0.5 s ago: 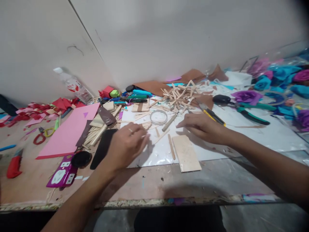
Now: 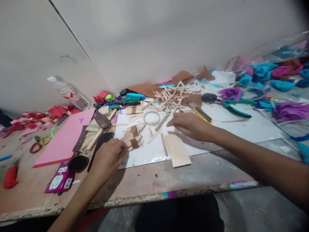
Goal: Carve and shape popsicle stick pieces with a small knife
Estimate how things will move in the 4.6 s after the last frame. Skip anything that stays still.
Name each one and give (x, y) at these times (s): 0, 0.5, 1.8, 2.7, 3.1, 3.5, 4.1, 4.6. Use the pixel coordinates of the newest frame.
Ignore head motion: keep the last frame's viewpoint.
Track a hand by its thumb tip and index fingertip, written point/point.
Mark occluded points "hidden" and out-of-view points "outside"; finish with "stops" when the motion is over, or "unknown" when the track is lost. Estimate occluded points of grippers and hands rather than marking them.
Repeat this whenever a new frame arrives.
left hand: (125, 147)/(126, 150) (129, 144)/(128, 147) (170, 166)/(176, 150) (166, 159)/(166, 150) (170, 159)/(168, 138) (172, 157)/(167, 134) (183, 162)/(172, 131) (183, 162)/(171, 131)
right hand: (175, 124)/(168, 128) (175, 125)/(168, 128) (179, 132)/(176, 135) (177, 136)/(170, 137) (181, 128)/(176, 134) (178, 131)/(175, 137) (178, 133)/(177, 139) (177, 135)/(177, 143)

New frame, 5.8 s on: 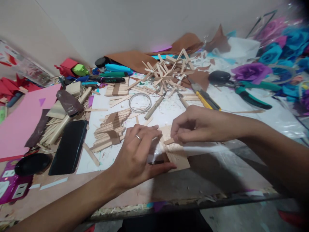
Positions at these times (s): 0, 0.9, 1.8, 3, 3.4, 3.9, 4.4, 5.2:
left hand: (174, 168)/(164, 134) (166, 188)/(170, 154) (163, 188)/(171, 154) (162, 181)/(166, 154) (162, 145)/(161, 149) (162, 147)/(161, 152) (158, 148)/(162, 152) (156, 153)/(162, 152)
right hand: (180, 138)/(178, 144) (181, 138)/(180, 144) (177, 144)/(178, 150) (171, 148)/(170, 146) (172, 147)/(172, 148) (172, 147)/(172, 146) (189, 99)/(188, 100) unknown

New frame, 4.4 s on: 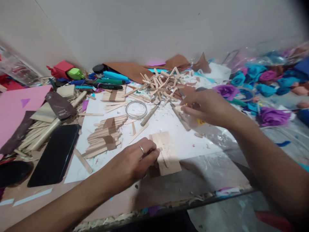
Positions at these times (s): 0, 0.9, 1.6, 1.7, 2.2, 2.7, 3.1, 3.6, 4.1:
carving knife with pale wooden handle: (181, 118) hidden hidden hidden (170, 118) stops
carving knife with darker wooden handle: (149, 115) (149, 115) (149, 115) (149, 115) (149, 115) (149, 119) (183, 103) (180, 125) (184, 130)

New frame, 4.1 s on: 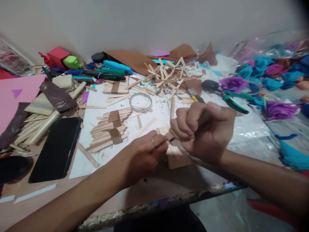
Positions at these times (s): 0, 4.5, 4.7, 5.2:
carving knife with darker wooden handle: (199, 121) hidden hidden (210, 120)
left hand: (166, 148)/(165, 155) (161, 154)/(168, 155) (161, 152)/(169, 154) (171, 145)/(170, 150)
right hand: (225, 87)/(201, 134) (254, 72)/(223, 130) (227, 87)/(206, 132) (220, 85)/(203, 134)

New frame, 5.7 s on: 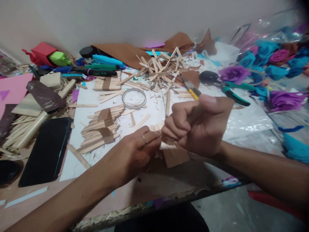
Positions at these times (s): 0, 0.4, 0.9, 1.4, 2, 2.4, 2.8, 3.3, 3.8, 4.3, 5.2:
carving knife with darker wooden handle: (194, 115) (195, 113) (192, 113) (190, 114) (188, 125) (187, 131) (238, 123) (195, 117) (194, 117) (190, 119) (251, 100)
left hand: (157, 146)/(161, 149) (168, 169)/(170, 150) (172, 173)/(171, 147) (170, 172)/(171, 149) (168, 164)/(171, 152) (163, 162)/(172, 152) (163, 161)/(169, 151) (163, 165)/(170, 150) (163, 162)/(171, 155) (165, 162)/(171, 152) (163, 166)/(173, 152)
right hand: (208, 74)/(198, 129) (207, 77)/(197, 128) (197, 80)/(198, 128) (189, 80)/(193, 128) (190, 100)/(192, 136) (191, 116)/(186, 142) unknown

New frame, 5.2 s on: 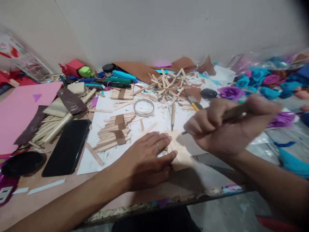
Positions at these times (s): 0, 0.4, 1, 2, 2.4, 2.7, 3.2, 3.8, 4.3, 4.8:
carving knife with darker wooden handle: (231, 114) (210, 114) (201, 122) (201, 124) (197, 126) (197, 125) (209, 115) (198, 119) (198, 122) (198, 122)
left hand: (168, 167)/(177, 155) (165, 166)/(174, 157) (164, 154)/(169, 149) (166, 148)/(155, 157) (168, 147)/(159, 158) (167, 148)/(158, 159) (162, 152)/(162, 160) (168, 149)/(162, 156) (167, 144)/(158, 154) (168, 143)/(157, 154)
right hand: (262, 82)/(229, 128) (234, 85)/(212, 128) (216, 103)/(207, 135) (202, 109)/(206, 136) (199, 111)/(202, 138) (197, 111)/(204, 136) (213, 92)/(212, 126) (196, 104)/(203, 131) (196, 107)/(203, 133) (197, 107)/(203, 135)

